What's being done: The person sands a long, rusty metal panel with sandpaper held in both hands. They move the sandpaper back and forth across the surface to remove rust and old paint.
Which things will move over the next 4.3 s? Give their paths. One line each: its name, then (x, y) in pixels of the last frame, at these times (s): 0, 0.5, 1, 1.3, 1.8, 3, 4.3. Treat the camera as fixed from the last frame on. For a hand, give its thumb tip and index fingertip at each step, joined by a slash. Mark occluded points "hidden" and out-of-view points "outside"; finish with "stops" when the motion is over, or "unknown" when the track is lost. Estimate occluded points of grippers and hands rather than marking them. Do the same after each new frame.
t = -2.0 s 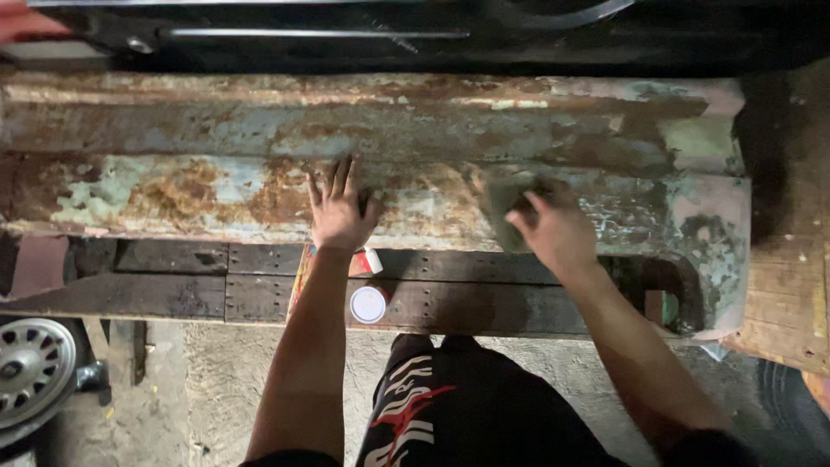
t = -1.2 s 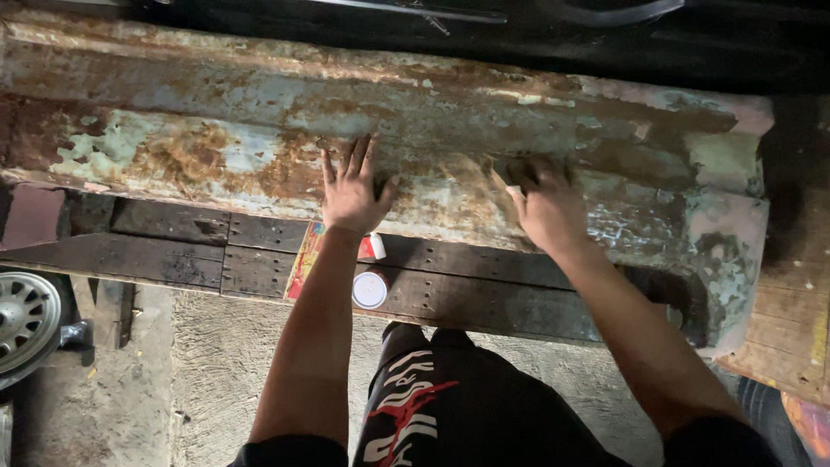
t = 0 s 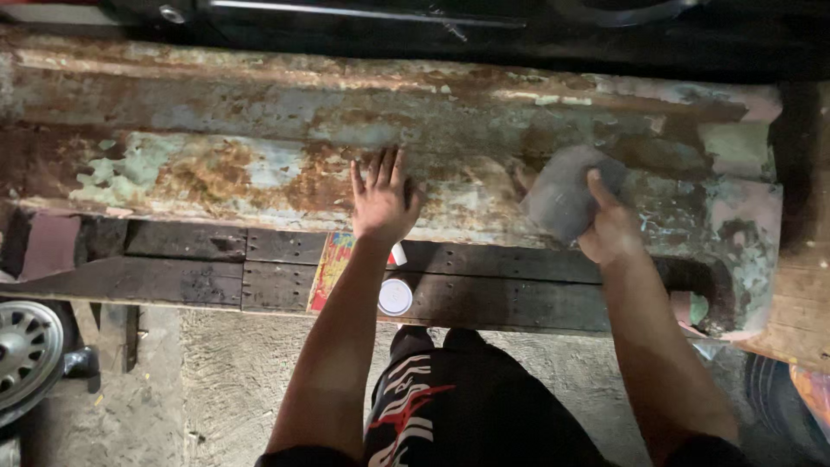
folded gray sandpaper: (568, 192) (573, 202) (530, 177) (501, 172) (502, 179) (482, 193) (474, 196)
left hand: (418, 188)/(397, 148) (421, 191)/(399, 144) (419, 186)/(401, 143) (413, 183)/(400, 147) (404, 185)/(398, 147) (401, 187)/(392, 148) (400, 190)/(393, 156)
right hand: (584, 178)/(569, 171) (582, 190)/(582, 175) (513, 194)/(523, 179) (484, 187)/(482, 164) (484, 209)/(486, 177) (466, 216)/(470, 186) (458, 221)/(461, 191)

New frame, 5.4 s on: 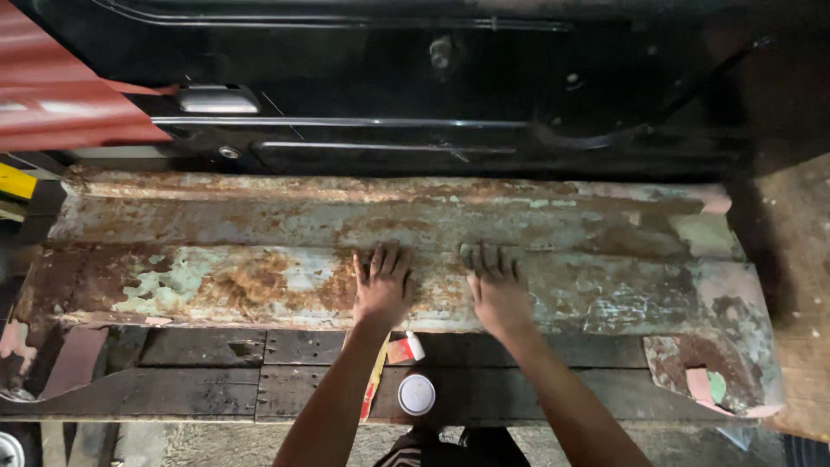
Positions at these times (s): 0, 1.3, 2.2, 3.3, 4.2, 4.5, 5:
folded gray sandpaper: (485, 259) (489, 293) (484, 284) (512, 299) (488, 261) (510, 271) (507, 273)
left hand: (411, 280)/(406, 250) (411, 277)/(404, 248) (411, 281)/(404, 250) (405, 269)/(383, 248) stops
right hand: (471, 283)/(474, 252) (477, 309)/(477, 280) (473, 305)/(477, 277) (506, 317)/(498, 289) (482, 284)/(476, 263) (506, 288)/(500, 264) (505, 299)/(490, 273)

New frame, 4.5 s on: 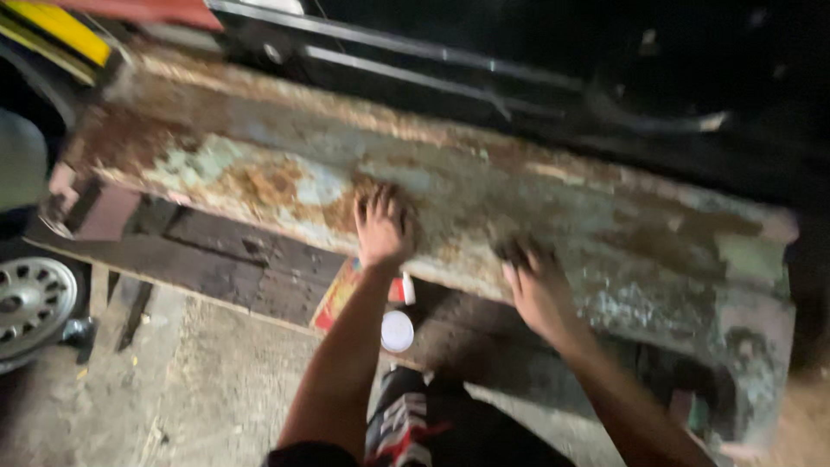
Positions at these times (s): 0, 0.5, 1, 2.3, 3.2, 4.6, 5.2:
folded gray sandpaper: (515, 249) (513, 250) (505, 257) (490, 222) (556, 247) (567, 268) (627, 254)
right hand: (505, 264)/(508, 239) (502, 275)/(496, 245) (491, 277)/(487, 246) (469, 237)/(476, 217) (537, 257)/(539, 235) (549, 293)/(547, 290) (606, 256)/(614, 257)

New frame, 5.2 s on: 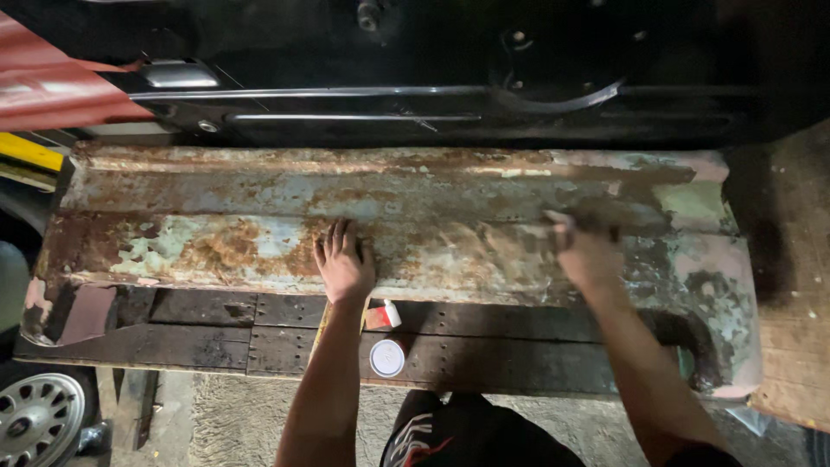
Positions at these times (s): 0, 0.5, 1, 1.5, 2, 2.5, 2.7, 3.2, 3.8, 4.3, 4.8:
folded gray sandpaper: (571, 227) (541, 231) (491, 267) (530, 269) (496, 272) (437, 273) (518, 239) (501, 245) (581, 228) (452, 270) (452, 255)
left hand: (364, 244)/(351, 222) (364, 243)/(350, 221) (369, 243)/(355, 221) (371, 242)/(359, 220) (368, 241)/(355, 220) (368, 244)/(360, 217) (365, 242)/(357, 216) (365, 237)/(356, 208) (374, 216)/(364, 195) (375, 235)/(367, 212) (371, 239)/(363, 214)
right hand: (552, 234)/(562, 233) (525, 236)/(524, 227) (491, 294)/(489, 286) (526, 292)/(535, 266) (491, 302)/(485, 299) (440, 299)/(438, 291) (504, 249)/(496, 235) (491, 275)/(485, 264) (574, 246)/(582, 251) (458, 304)/(454, 276) (447, 291)/(434, 273)

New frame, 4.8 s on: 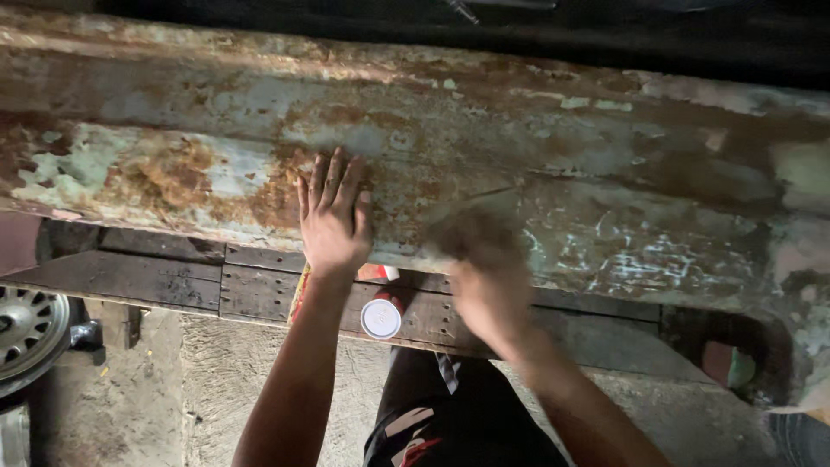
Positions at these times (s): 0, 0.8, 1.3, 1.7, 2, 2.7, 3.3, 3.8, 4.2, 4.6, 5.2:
folded gray sandpaper: (475, 227) (539, 170) (537, 176) (528, 187) (550, 223) (512, 176) (515, 196) (521, 195) (556, 195) (603, 181) (547, 181)
right hand: (462, 274)/(448, 250) (514, 187)/(524, 162) (517, 204)/(526, 173) (523, 226)/(519, 195) (524, 256)/(522, 217) (501, 202)/(500, 169) (492, 222)/(492, 186) (499, 216)/(500, 181) (532, 194)/(539, 201) (568, 191)/(571, 187) (522, 203)/(521, 192)

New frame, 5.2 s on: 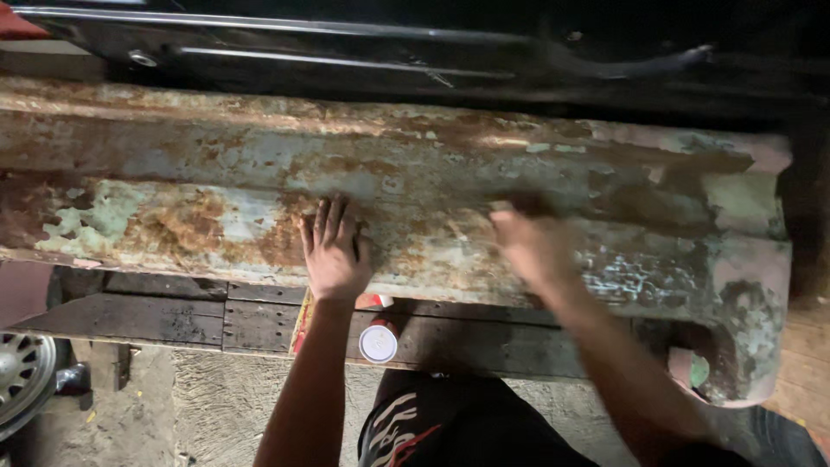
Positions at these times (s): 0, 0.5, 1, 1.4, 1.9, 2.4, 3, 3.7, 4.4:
folded gray sandpaper: (519, 208) (542, 206) (511, 172) (501, 170) (528, 174) (568, 167) (554, 161) (502, 150) (564, 154)
left hand: (360, 235)/(349, 199) (392, 211)/(375, 174) (416, 195)/(399, 156) (415, 200)/(398, 160) (414, 197)/(396, 159) (412, 198)/(396, 158) (419, 204)/(400, 161) (422, 198)/(401, 160) (424, 192)/(403, 157)
right hand: (500, 228)/(498, 218) (517, 214)/(516, 209) (496, 188)/(507, 163) (487, 187)/(498, 156) (504, 175)/(503, 166) (549, 171)/(558, 159) (531, 169)/(537, 170) (500, 169)/(502, 159) (545, 165)/(552, 170)

